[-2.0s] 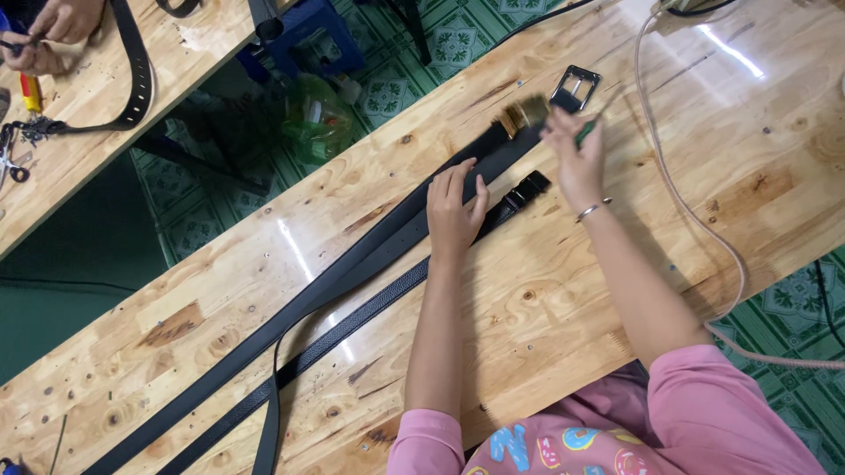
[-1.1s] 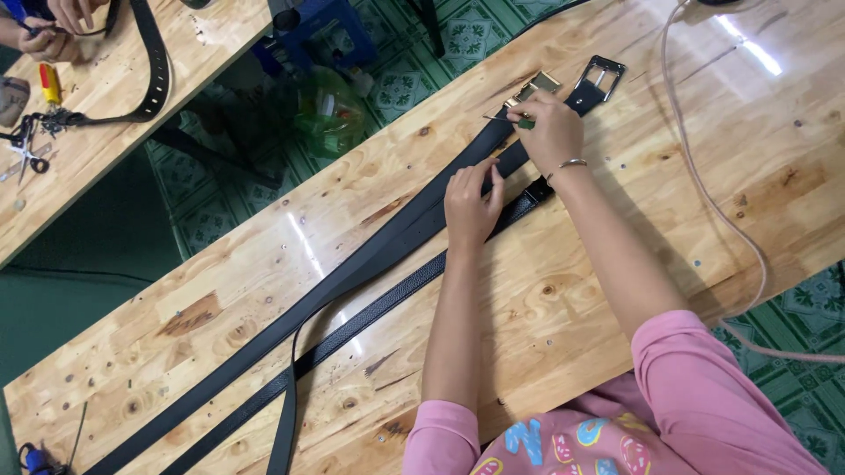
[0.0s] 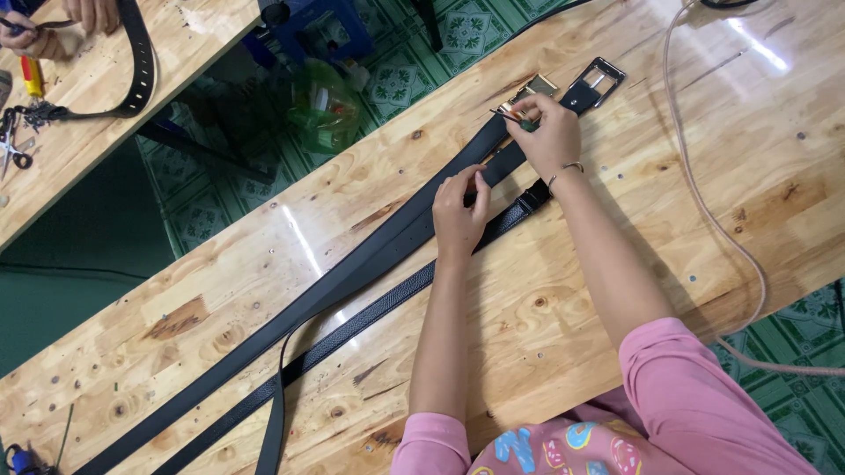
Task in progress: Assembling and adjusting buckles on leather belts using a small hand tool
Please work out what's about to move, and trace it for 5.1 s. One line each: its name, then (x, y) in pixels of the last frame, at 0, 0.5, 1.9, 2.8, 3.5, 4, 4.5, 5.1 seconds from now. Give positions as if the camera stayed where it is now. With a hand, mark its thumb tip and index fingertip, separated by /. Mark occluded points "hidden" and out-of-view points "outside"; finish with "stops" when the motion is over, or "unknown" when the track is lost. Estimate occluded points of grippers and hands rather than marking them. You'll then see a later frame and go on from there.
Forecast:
green-handled screwdriver: (522, 123) (522, 124) (597, 86) (580, 96) (589, 95) (590, 91) (589, 90) (536, 107)
wide black belt with silver pin buckle: (368, 268) (368, 271) (367, 272) (368, 271) (374, 272) (372, 274) (371, 278) (368, 287)
left hand: (478, 175)/(486, 169) (476, 174)/(484, 168) (499, 186)/(485, 177) (499, 188)/(491, 172) (498, 186)/(497, 170) (485, 173)/(487, 167) (480, 173)/(460, 155) (475, 176)/(470, 153)
right hand: (510, 119)/(515, 112) (507, 121)/(516, 113) (575, 96)/(587, 85) (586, 94)/(573, 84) (595, 91)/(581, 81) (596, 89)/(582, 77) (595, 92)/(583, 81) (528, 105)/(519, 92)

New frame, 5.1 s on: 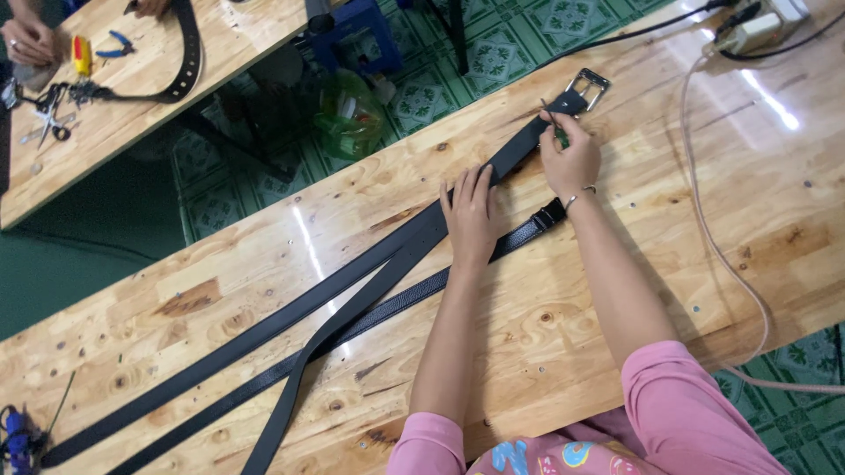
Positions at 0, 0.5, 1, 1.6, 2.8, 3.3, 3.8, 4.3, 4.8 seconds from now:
green-handled screwdriver: (557, 129) (557, 127) (553, 143) (563, 138) (555, 140) (542, 149) (542, 144) (549, 142) (539, 149)
wide black belt with silver pin buckle: (379, 284) (379, 286) (372, 293) (356, 304) (332, 304) (320, 319) (326, 300) (329, 287) (341, 276)
left hand: (493, 188)/(490, 166) (490, 183)/(492, 165) (487, 183)/(489, 165) (406, 253)/(407, 214) outside/(131, 445) outside (85, 457)/(64, 461) (149, 419)/(119, 419) (285, 288)/(277, 247)
right hand: (549, 127)/(542, 114) (548, 139)/(537, 120) (534, 154)/(534, 129) (545, 136)/(548, 131) (551, 140)/(541, 130) (531, 147)/(526, 139) (531, 145)/(526, 134) (533, 141)/(532, 136) (519, 151)/(519, 143)

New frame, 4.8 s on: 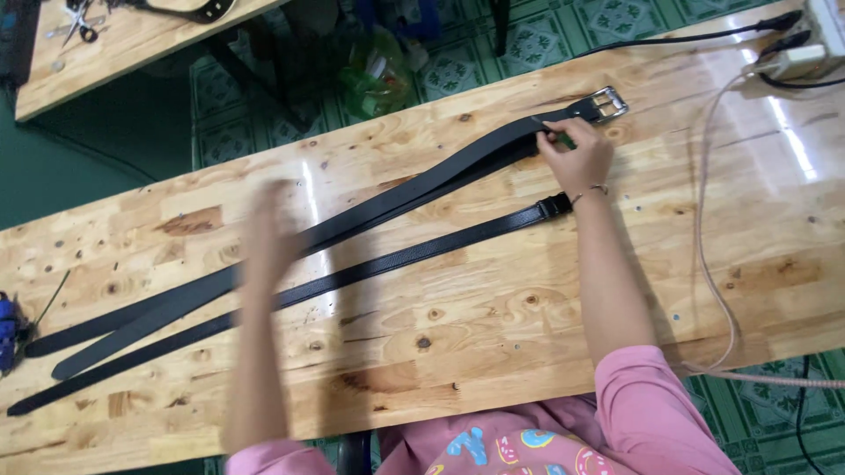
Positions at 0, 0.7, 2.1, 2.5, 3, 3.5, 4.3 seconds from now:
green-handled screwdriver: (561, 137) (655, 129) (617, 118) (622, 119) (630, 120) (623, 119) (618, 119)
wide black belt with silver pin buckle: (343, 224) (335, 230) (330, 236) stops
left hand: (289, 222)/(288, 182) (435, 183)/(454, 149) (544, 173)/(552, 135) (554, 168)/(560, 137) stops
right hand: (541, 135)/(543, 127) (646, 111)/(632, 115) (606, 117)/(608, 107) (608, 117)/(613, 109) (620, 121)/(622, 101) (601, 119)/(612, 108) (596, 119)/(608, 111)

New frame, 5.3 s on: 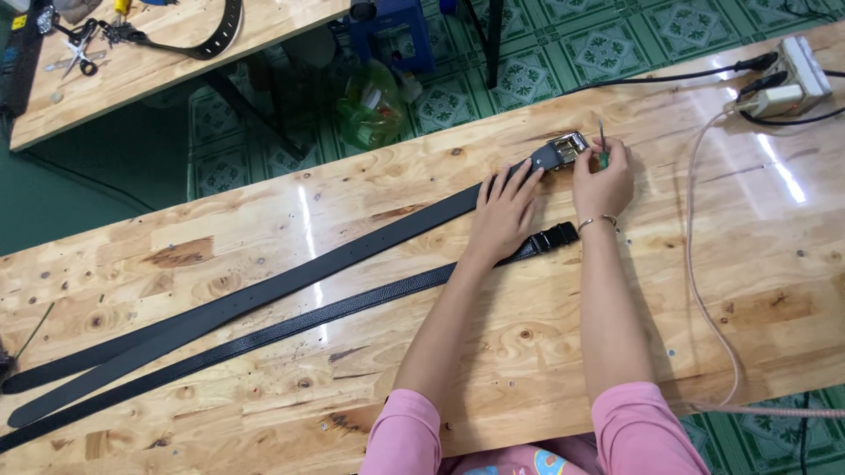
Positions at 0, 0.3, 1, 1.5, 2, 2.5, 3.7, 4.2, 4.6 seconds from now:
green-handled screwdriver: (603, 153) (602, 150) (567, 182) (590, 155) (617, 152) (589, 159) (582, 163) (578, 166) (572, 161)
left hand: (535, 201)/(544, 172) (564, 277)/(551, 222) (539, 195)/(526, 168) (538, 197)/(519, 178) (537, 198)/(518, 178) (540, 200)/(522, 180) stops
right hand: (586, 153)/(594, 144) (587, 149)/(595, 140) (556, 167)/(543, 154) (598, 147)/(579, 122) (599, 145)/(602, 146) (593, 141)/(577, 156) (579, 147)/(572, 164) (566, 154)/(564, 170) (617, 133)/(564, 158)

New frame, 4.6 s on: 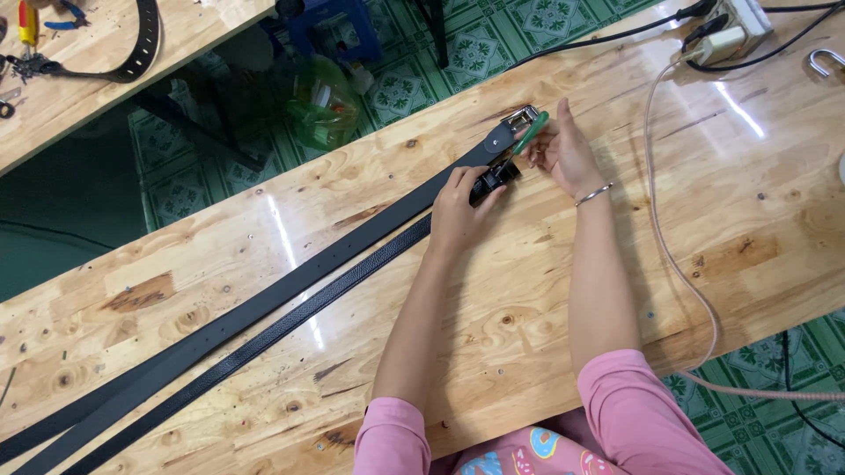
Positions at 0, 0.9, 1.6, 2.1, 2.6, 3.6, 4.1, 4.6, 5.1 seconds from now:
green-handled screwdriver: (528, 136) (512, 166) (606, 135) (569, 132) (592, 127) (553, 135) (531, 148) (546, 138) (569, 132)
right hand: (568, 101)/(520, 134) (518, 157)/(501, 160) (613, 95)/(592, 123) (582, 93)/(560, 116) (612, 103)/(592, 113) (561, 102)/(544, 115) (528, 116)/(516, 135) (553, 107)/(538, 121) (582, 105)/(569, 109)

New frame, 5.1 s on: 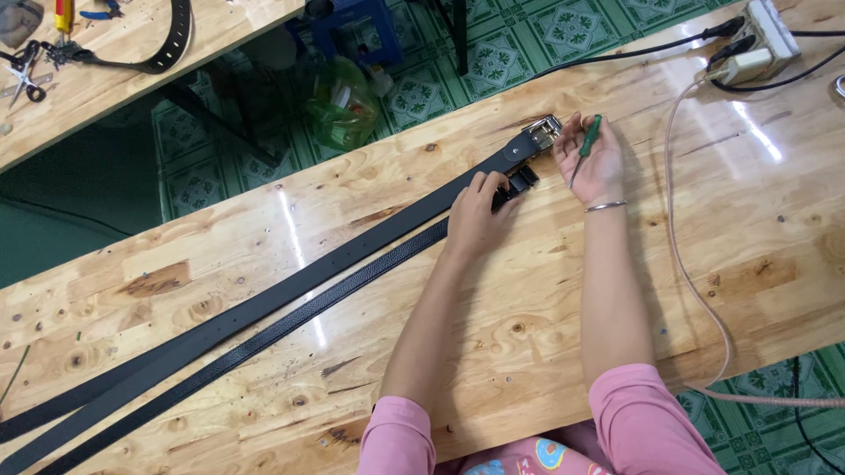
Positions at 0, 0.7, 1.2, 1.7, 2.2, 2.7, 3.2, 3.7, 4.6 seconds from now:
narrow textured belt with black buckle: (293, 319) (295, 319) (295, 316) (295, 317) (296, 317) (296, 308) (288, 318) (278, 329) (273, 334)
right hand: (602, 118)/(589, 122) (603, 116)/(589, 121) (602, 116)/(588, 122) (602, 115)/(588, 120) (601, 116)/(586, 121) (600, 116)/(585, 121) (602, 119)/(586, 123) (596, 127)/(577, 132) (592, 126)/(574, 134)

